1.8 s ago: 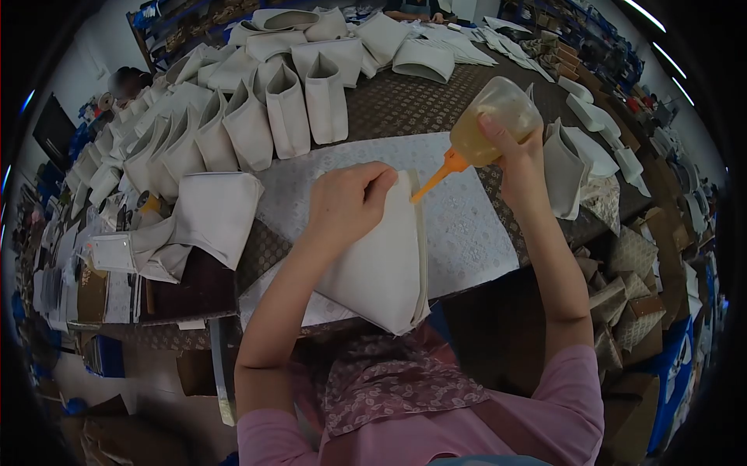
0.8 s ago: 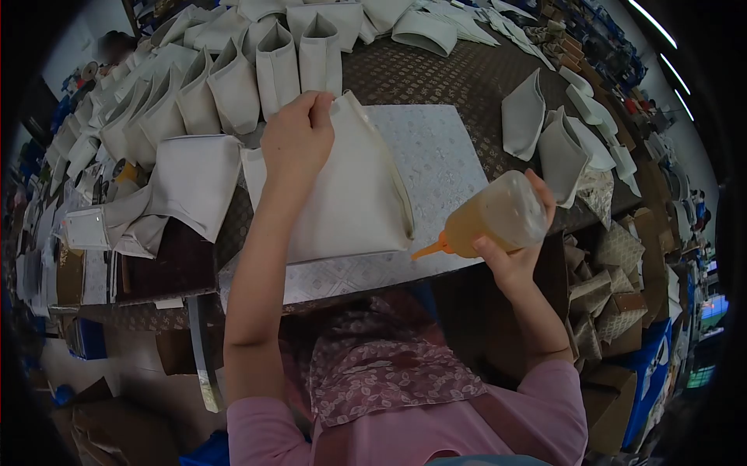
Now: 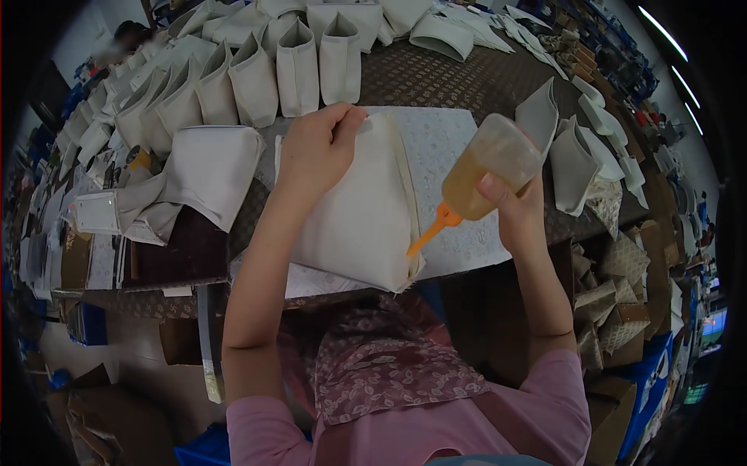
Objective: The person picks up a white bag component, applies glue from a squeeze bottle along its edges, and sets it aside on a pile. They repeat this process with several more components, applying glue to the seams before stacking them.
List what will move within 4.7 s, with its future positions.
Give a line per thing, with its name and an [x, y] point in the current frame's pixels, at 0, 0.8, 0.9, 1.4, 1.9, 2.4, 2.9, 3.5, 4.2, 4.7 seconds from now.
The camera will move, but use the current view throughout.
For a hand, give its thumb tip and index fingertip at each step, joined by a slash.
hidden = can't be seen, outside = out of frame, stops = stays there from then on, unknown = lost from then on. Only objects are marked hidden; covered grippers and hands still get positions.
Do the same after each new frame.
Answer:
glue squeeze bottle with orange nozzle: [488, 170] [495, 62] [503, 66] [452, 196] [503, 159] [534, 208] stops
white bag component: [356, 207] [353, 227] [355, 225] [346, 206] [355, 203] [372, 154] [421, 116] [382, 58] stops
left hand: [360, 114]/[357, 120] [355, 134]/[348, 137] [352, 129]/[348, 136] [338, 117]/[335, 127] [369, 112]/[365, 118] [355, 155]/[360, 143] [435, 53]/[435, 50] [368, 38]/[368, 36] [157, 170]/[173, 142] [198, 196]/[187, 209]
right hand: [482, 177]/[507, 128] [492, 57]/[527, 41] [503, 63]/[524, 39] [435, 235]/[472, 122] [522, 171]/[496, 132] [545, 204]/[543, 202] [544, 207]/[544, 209] [543, 207]/[544, 209] [542, 202]/[531, 198] [544, 204]/[530, 199]

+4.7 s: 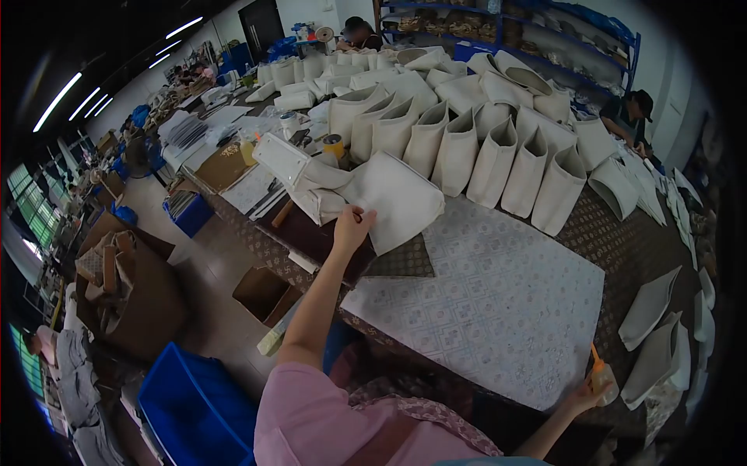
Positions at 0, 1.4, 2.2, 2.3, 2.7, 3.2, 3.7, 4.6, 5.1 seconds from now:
white bag component: [394, 200] [391, 201] [396, 202] [396, 201] [396, 201] [392, 201] [423, 202] [483, 291] [511, 299]
left hand: [376, 214]/[360, 216] [331, 216]/[336, 217] [363, 204]/[365, 203] [370, 199]/[369, 201] [347, 193]/[344, 201] [337, 226]/[341, 221] [402, 206]/[393, 193] [446, 288]/[443, 279] [482, 278]/[484, 268]

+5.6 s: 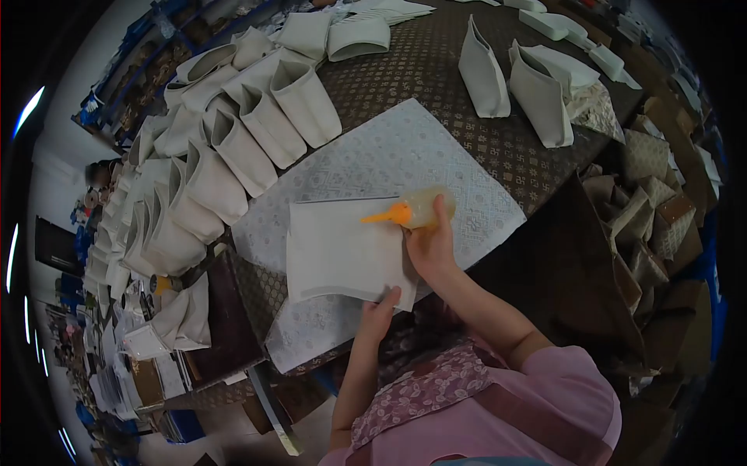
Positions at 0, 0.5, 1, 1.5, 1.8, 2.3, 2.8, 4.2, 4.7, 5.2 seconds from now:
glue squeeze bottle with orange nozzle: [423, 209] [497, 166] [463, 158] [453, 164] [466, 174] [474, 217] [473, 206] [501, 166] [424, 101] [398, 110]
white bag component: [347, 250] [355, 246] [353, 250] [352, 252] [353, 250] [359, 241] [357, 243] [328, 218] [327, 294] [321, 303]
left hand: [391, 283]/[391, 272] [375, 275]/[380, 269] [366, 283]/[371, 277] [372, 283]/[379, 282] [370, 279]/[379, 273] [382, 265]/[390, 255] [370, 272]/[380, 261] [335, 238]/[331, 232] [315, 228]/[314, 222] [306, 239]/[306, 234]
right hand: [443, 196]/[425, 190] [494, 175]/[517, 145] [453, 165]/[485, 130] [439, 174]/[473, 135] [463, 166]/[480, 159] [474, 209]/[478, 201] [473, 198]/[476, 189] [519, 170]/[510, 148] [420, 93]/[436, 70] [386, 111]/[417, 75]

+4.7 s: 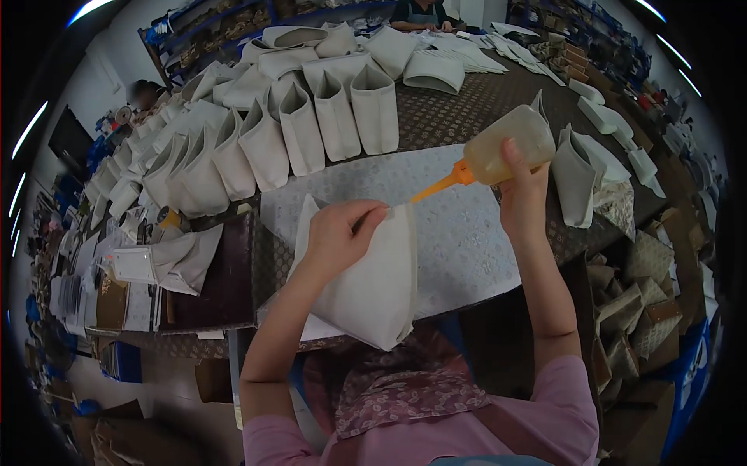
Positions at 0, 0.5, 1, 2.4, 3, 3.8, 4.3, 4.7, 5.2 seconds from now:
glue squeeze bottle with orange nozzle: [507, 148] [483, 147] [463, 166] [408, 118] [399, 109] [439, 222] [523, 209] [507, 209] [492, 215]
white bag component: [368, 274] [360, 280] [356, 278] [323, 276] [322, 276] [333, 250] [365, 236] [370, 249] [372, 245]
left hand: [379, 213]/[378, 208] [369, 219]/[368, 215] [360, 214]/[358, 209] [308, 211]/[309, 212] [306, 210]/[309, 210] [313, 188]/[313, 192] [317, 244]/[327, 229] [390, 292]/[389, 283] [385, 275]/[381, 275]
right hand: [512, 141]/[519, 129] [480, 144]/[502, 127] [454, 166]/[483, 133] [395, 122]/[435, 85] [380, 111]/[426, 75] [422, 234]/[455, 174] [529, 207]/[536, 200] [506, 208]/[527, 198] [487, 214]/[512, 202]

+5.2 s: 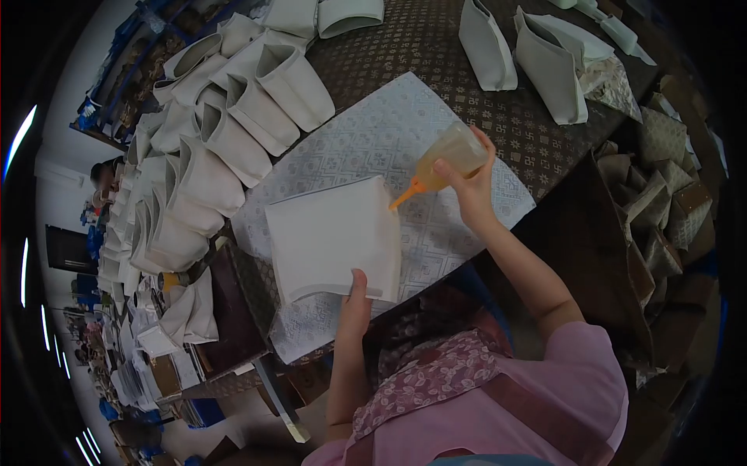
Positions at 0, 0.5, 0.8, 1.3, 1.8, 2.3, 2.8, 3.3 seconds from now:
glue squeeze bottle with orange nozzle: [449, 160] [435, 143] [427, 146] [441, 159] [451, 214] [446, 184] [437, 164] [443, 190]
white bag component: [334, 240] [331, 241] [330, 241] [331, 238] [327, 242] [324, 247] [316, 263] [319, 259]
right hand: [439, 163]/[473, 130] [418, 156]/[461, 114] [413, 157]/[449, 115] [436, 151]/[457, 145] [444, 213]/[467, 186] [444, 179]/[455, 163] [431, 170]/[470, 139] [436, 194]/[470, 160]

